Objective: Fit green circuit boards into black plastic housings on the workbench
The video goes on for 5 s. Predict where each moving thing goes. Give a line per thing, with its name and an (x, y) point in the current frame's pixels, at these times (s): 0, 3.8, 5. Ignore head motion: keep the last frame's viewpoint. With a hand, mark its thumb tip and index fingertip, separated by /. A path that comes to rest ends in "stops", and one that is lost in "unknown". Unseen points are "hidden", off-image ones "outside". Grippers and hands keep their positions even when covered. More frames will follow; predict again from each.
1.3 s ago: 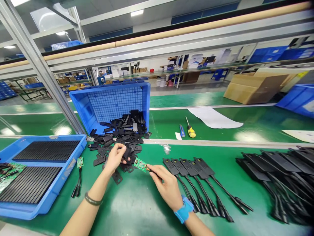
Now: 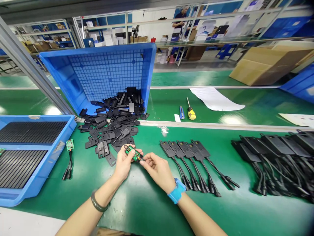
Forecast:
black plastic housing base: (132, 153) (135, 155) (134, 147)
left hand: (136, 149)/(134, 147) (141, 154)/(141, 150) (140, 154)/(137, 144)
right hand: (142, 162)/(143, 163) (146, 149)/(143, 149) (132, 123)/(134, 121)

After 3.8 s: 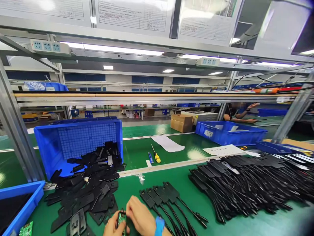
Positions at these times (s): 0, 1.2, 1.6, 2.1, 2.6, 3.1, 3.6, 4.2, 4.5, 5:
green circuit board with black cables: (122, 220) (119, 209) (117, 207) hidden hidden hidden hidden hidden hidden hidden
black plastic housing base: (122, 219) (119, 207) (118, 206) (124, 212) (125, 213) (126, 214) (142, 197) (133, 206) hidden hidden
black plastic housing cover: hidden (118, 175) (126, 181) (125, 210) (126, 211) (127, 213) (142, 196) (133, 205) hidden hidden
bunch of assembled black housings with cables: (154, 197) (154, 197) (154, 197) (154, 197) (154, 197) (154, 197) (154, 197) (146, 198) (160, 190) (186, 182)
left hand: (127, 214)/(127, 211) (126, 214)/(122, 203) (125, 213)/(122, 206) (134, 222)/(130, 212) (133, 220)/(131, 213) (133, 221)/(129, 204) (131, 220)/(124, 195) (125, 210)/(119, 194) (124, 209)/(119, 194) (124, 211)/(121, 197)
right hand: (132, 207)/(129, 208) (116, 178)/(117, 175) (124, 183)/(125, 177) (127, 207)/(127, 200) (129, 205)/(131, 202) (128, 205)/(127, 206) (140, 206)/(139, 190) (127, 215)/(134, 189) (144, 198)/(149, 185) (177, 180)/(181, 172)

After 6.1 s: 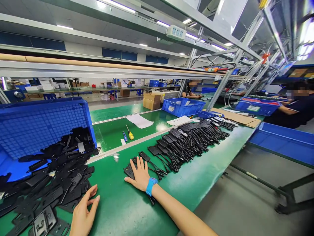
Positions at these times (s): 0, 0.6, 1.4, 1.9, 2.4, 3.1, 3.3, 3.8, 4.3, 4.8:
pair of assembled black housings with cables: (132, 169) (146, 153) hidden hidden hidden (153, 156) stops
panel of green circuit boards with cables: hidden hidden hidden hidden hidden (99, 189) (87, 204) (95, 195) stops
left hand: (99, 197)/(97, 188) (98, 198)/(97, 188) (68, 215)/(64, 196) unknown
right hand: (125, 178)/(131, 159) (139, 157)/(144, 148) unknown

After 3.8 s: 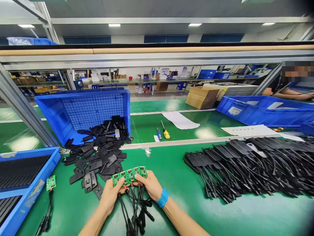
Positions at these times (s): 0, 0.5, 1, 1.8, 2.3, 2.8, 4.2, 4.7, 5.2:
panel of green circuit boards with cables: (130, 176) (130, 179) (130, 178) (133, 178) (134, 179) (121, 177) (55, 182) stops
green circuit board with black cables: hidden hidden hidden hidden hidden (133, 179) (133, 171) (129, 178) (126, 181)
black plastic housing base: hidden hidden hidden hidden hidden hidden (116, 171) (127, 179) (126, 181)
left hand: (126, 178)/(129, 180) (127, 179)/(129, 180) (129, 178)/(130, 181) (130, 183)/(130, 182) (130, 182)/(129, 181) (129, 185)/(122, 173) (117, 169)/(115, 163) (129, 183)/(126, 170) (127, 176)/(127, 174)
right hand: (135, 173)/(133, 175) (137, 172)/(133, 175) (132, 177)/(132, 177) (130, 181)/(131, 177) (130, 177)/(131, 177) (131, 180)/(127, 181) (139, 176)/(140, 176) (135, 182)/(136, 185) (131, 190)/(135, 185)

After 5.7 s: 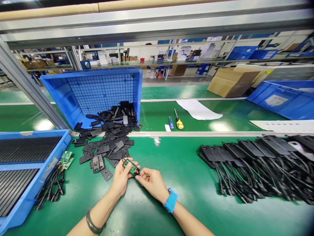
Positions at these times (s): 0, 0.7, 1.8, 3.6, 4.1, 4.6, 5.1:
green circuit board with black cables: (130, 167) (130, 167) (135, 173) (138, 212) (141, 218) (130, 163) hidden
black plastic housing base: (130, 167) (130, 167) (135, 172) (136, 212) (139, 220) (128, 164) (134, 167)
black plastic housing cover: hidden hidden hidden hidden (103, 153) (135, 150) (136, 165)
left hand: (132, 162)/(132, 160) (131, 163)/(131, 160) (141, 174)/(143, 174) (127, 235)/(143, 225) outside/(150, 235) (134, 170)/(136, 165) (143, 179)/(141, 165)
right hand: (137, 175)/(141, 181) (137, 175)/(137, 184) (141, 172)/(137, 171) (106, 167)/(99, 158) (105, 155)/(105, 151) (144, 143)/(136, 143) (139, 163)/(140, 158)

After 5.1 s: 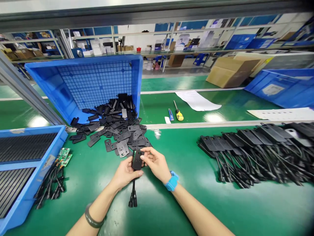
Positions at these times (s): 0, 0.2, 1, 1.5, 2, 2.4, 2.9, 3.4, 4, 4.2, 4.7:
black plastic housing base: (136, 161) (137, 161) (163, 152) (183, 150) stops
black plastic housing cover: (138, 159) (137, 159) (163, 151) (183, 150) stops
green circuit board with black cables: hidden hidden hidden (62, 156) (139, 147) (138, 146) (134, 153) (130, 158) (130, 160) stops
black plastic housing base: hidden hidden hidden hidden (87, 124) (100, 131) (131, 153) (130, 158) (130, 160) stops
left hand: (146, 173)/(143, 159) (145, 168)/(143, 161) (134, 169)/(133, 150) (60, 169)/(62, 163) (94, 132)/(95, 125) (104, 134)/(102, 131) (137, 159)/(131, 144) (131, 155)/(133, 152) (131, 156)/(131, 154) (131, 156)/(131, 154) (136, 159)/(135, 157)
right hand: (141, 156)/(141, 151) (141, 156)/(142, 152) (159, 152)/(159, 139) (140, 163)/(135, 157) (142, 155)/(139, 154) (147, 154)/(142, 148) (145, 161)/(139, 156) (141, 166)/(136, 162) (137, 166)/(139, 173) (137, 167)/(139, 175) (137, 166)/(140, 170)

